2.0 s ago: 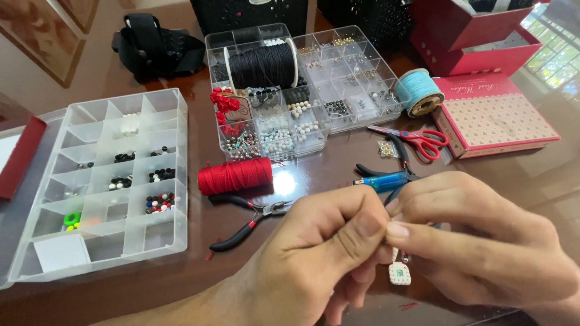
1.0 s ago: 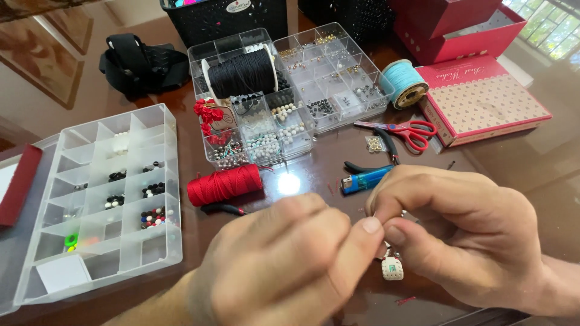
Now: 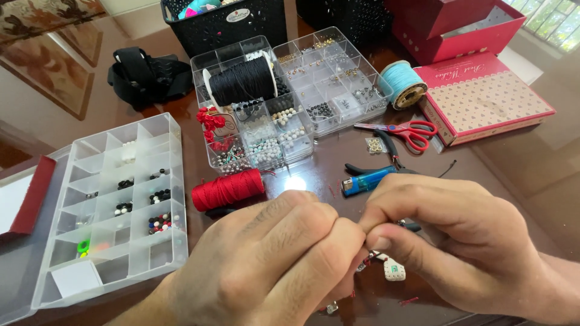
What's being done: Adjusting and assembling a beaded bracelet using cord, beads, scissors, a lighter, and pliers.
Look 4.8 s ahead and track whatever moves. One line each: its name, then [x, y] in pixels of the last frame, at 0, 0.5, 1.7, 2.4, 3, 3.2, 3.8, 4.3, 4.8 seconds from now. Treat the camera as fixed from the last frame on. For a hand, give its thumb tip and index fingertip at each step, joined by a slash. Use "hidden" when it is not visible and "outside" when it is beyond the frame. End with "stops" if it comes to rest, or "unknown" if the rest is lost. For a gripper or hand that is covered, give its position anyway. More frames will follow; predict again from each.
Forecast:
red and black beaded bracelet with white charms: [381, 257] [388, 263] [358, 262] [359, 261] [351, 275] [354, 281] [357, 264] [362, 248] [366, 250]
left hand: [360, 245]/[357, 238] [373, 245]/[352, 243] [361, 239]/[368, 222] [351, 235]/[354, 218] [352, 238]/[365, 251] [337, 245]/[363, 254] [352, 241]/[359, 225] [336, 209]/[340, 198] [330, 218]/[336, 217]
right hand: [377, 236]/[366, 241] [374, 235]/[369, 246] [381, 218]/[373, 229] [377, 215]/[370, 220] [379, 243]/[373, 239] [377, 266]/[367, 248] [391, 255]/[396, 233] [356, 209]/[355, 210] [364, 211]/[360, 197]

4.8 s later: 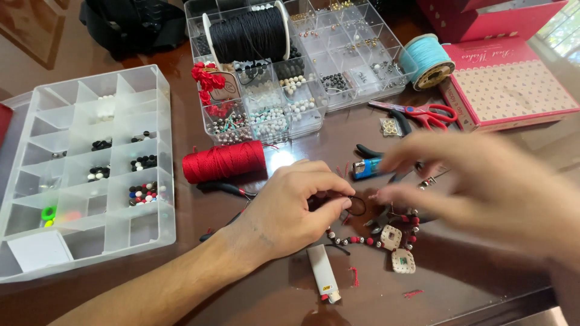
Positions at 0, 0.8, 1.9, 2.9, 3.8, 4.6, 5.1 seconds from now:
black-handled round-nose pliers: [395, 138] [395, 138] [535, 64] [393, 168] [393, 175] [389, 183] [387, 186]
left hand: [344, 200]/[351, 199] [351, 199]/[357, 195] [358, 204]/[364, 198] [352, 208]/[358, 204] [351, 207]/[354, 204] stops
right hand: [388, 195]/[382, 180] [417, 148]/[423, 162] [538, 61]/[542, 56] [387, 196]/[404, 173] [382, 198]/[401, 177] [377, 204]/[397, 185] [371, 204]/[395, 188]

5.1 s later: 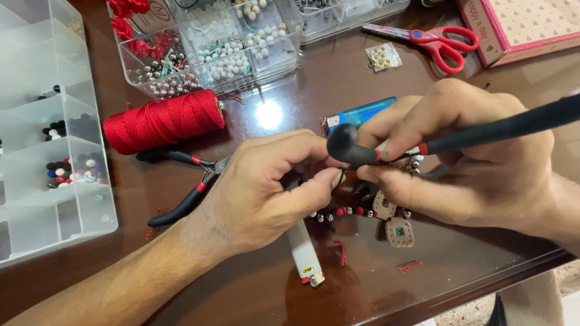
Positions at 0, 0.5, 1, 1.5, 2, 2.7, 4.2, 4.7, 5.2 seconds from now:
red and black beaded bracelet with white charms: [377, 208] [377, 208] [378, 211] [379, 205] [375, 205] [399, 206] [373, 217] [371, 216] [367, 215]
black-handled round-nose pliers: [391, 154] [403, 153] [416, 165] [444, 160] [532, 36] outside [479, 180] [479, 189] [482, 194]
left hand: [336, 174]/[337, 175] [332, 173]/[337, 172] [328, 167]/[334, 163] [324, 159]/[342, 142] [331, 163]/[343, 153] [372, 178]/[370, 193] [338, 177]/[340, 174] [355, 195]/[345, 173] [347, 188]/[339, 171]
right hand: [365, 172]/[400, 150] [375, 175]/[412, 164] [364, 183]/[422, 171] [388, 174]/[419, 189] [517, 41]/[509, 26] outside [370, 197]/[451, 184] [383, 190]/[458, 187] [380, 195]/[460, 196]

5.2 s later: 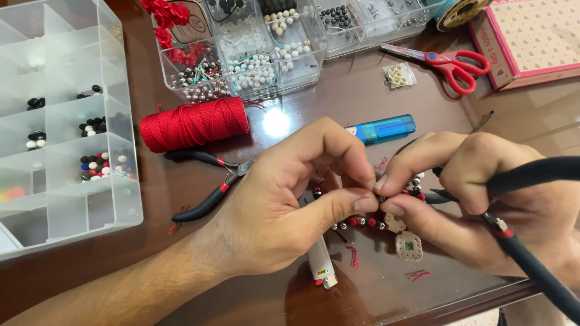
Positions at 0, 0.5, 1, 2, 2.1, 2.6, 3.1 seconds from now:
red and black beaded bracelet with white charms: [388, 221] [387, 219] [389, 217] [390, 225] [390, 228] [388, 237] [391, 227]
black-handled round-nose pliers: [497, 206] [514, 219] [535, 191] [438, 105] [437, 103] [423, 85] [423, 85]
left hand: [370, 196]/[364, 179] [370, 200]/[350, 190] [372, 201]/[360, 189] [347, 176]/[356, 164] [345, 173]/[362, 156] [364, 163]/[368, 150] [327, 101]/[348, 91]
right hand: [399, 204]/[475, 208] [411, 201]/[491, 211] [424, 179]/[500, 188] [443, 125]/[421, 99] [449, 122]/[415, 102] [357, 173]/[341, 161] [395, 160]/[371, 158]

